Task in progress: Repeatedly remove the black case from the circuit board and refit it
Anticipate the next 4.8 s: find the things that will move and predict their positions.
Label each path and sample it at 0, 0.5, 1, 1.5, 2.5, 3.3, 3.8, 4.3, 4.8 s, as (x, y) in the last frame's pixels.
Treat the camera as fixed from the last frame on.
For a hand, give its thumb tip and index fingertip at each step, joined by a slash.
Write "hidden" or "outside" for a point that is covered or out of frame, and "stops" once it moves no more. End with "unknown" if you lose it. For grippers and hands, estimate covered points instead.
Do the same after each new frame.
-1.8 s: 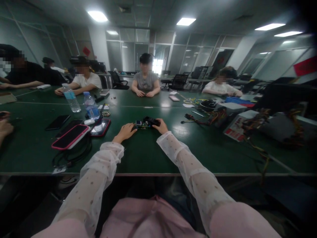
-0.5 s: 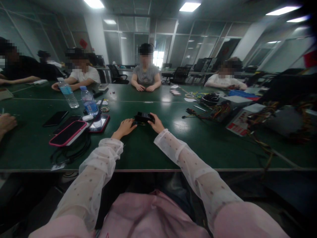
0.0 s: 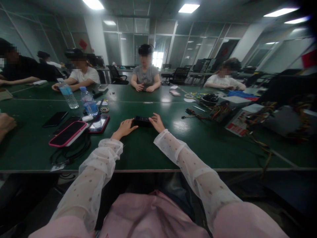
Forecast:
black plastic case: (143, 121) (143, 121) (143, 121) (144, 120) (158, 114) (158, 116) (158, 116) (146, 116) (142, 121)
right hand: (149, 119)/(153, 113) (146, 126)/(148, 116) (146, 126)/(147, 118) (147, 124)/(148, 117) (160, 119)/(164, 113) (161, 116)/(166, 113) (159, 118)/(164, 114) (148, 120)/(151, 113) (146, 126)/(147, 119)

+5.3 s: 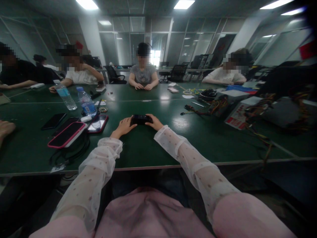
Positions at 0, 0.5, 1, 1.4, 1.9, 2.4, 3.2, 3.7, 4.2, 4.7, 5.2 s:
black plastic case: (141, 119) (141, 119) (141, 119) (141, 120) (142, 119) (143, 116) (157, 110) (158, 113) stops
right hand: (146, 124)/(145, 115) (146, 123)/(145, 114) (146, 124)/(145, 114) (146, 124)/(146, 116) (146, 123)/(147, 115) (146, 121)/(148, 113) (158, 115)/(163, 109) (157, 117)/(166, 110) (158, 116)/(164, 111) stops

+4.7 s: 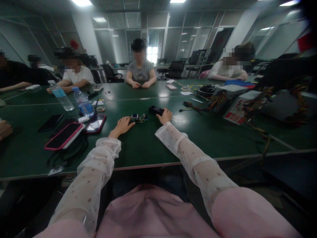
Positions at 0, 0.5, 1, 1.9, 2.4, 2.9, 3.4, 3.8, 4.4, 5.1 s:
black plastic case: (157, 111) (157, 111) (151, 107) (142, 113) (140, 118) stops
right hand: (157, 115)/(163, 109) (158, 115)/(163, 110) (151, 111)/(155, 105) (145, 116)/(146, 108) (145, 123)/(145, 114) stops

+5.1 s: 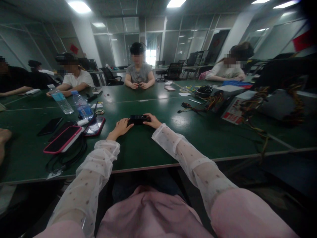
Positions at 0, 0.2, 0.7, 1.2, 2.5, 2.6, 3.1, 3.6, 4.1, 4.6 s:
black plastic case: (139, 119) (139, 120) (139, 119) (139, 120) (154, 113) (154, 113) (154, 113) (153, 113) (141, 113) (140, 117)
right hand: (142, 123)/(143, 115) (142, 124)/(142, 115) (142, 124)/(143, 115) (144, 124)/(144, 116) (155, 116)/(160, 110) (155, 117)/(161, 109) (155, 117)/(161, 111) (155, 117)/(159, 112) (144, 117)/(147, 110) (143, 122)/(144, 114)

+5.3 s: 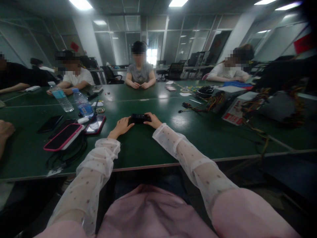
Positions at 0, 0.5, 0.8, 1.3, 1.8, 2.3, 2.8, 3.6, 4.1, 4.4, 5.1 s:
black plastic case: (140, 118) (140, 118) (140, 118) (140, 119) (140, 118) (140, 118) (141, 118) (142, 117) (151, 108) (149, 108) (141, 116)

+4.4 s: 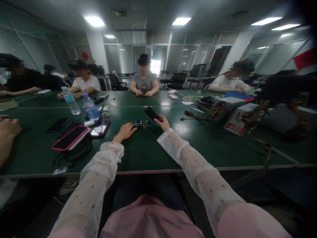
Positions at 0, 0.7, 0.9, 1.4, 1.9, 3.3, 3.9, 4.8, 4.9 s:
black plastic case: (153, 114) (145, 122) (143, 124) (144, 124) (144, 123) (154, 114) (146, 118) (144, 123) (144, 124)
right hand: (154, 119)/(157, 116) (147, 126)/(149, 119) (147, 129)/(148, 121) (148, 129)/(148, 121) (147, 128)/(148, 119) (155, 118)/(159, 115) (148, 122)/(151, 115) (147, 128)/(148, 121) (148, 128)/(148, 121)

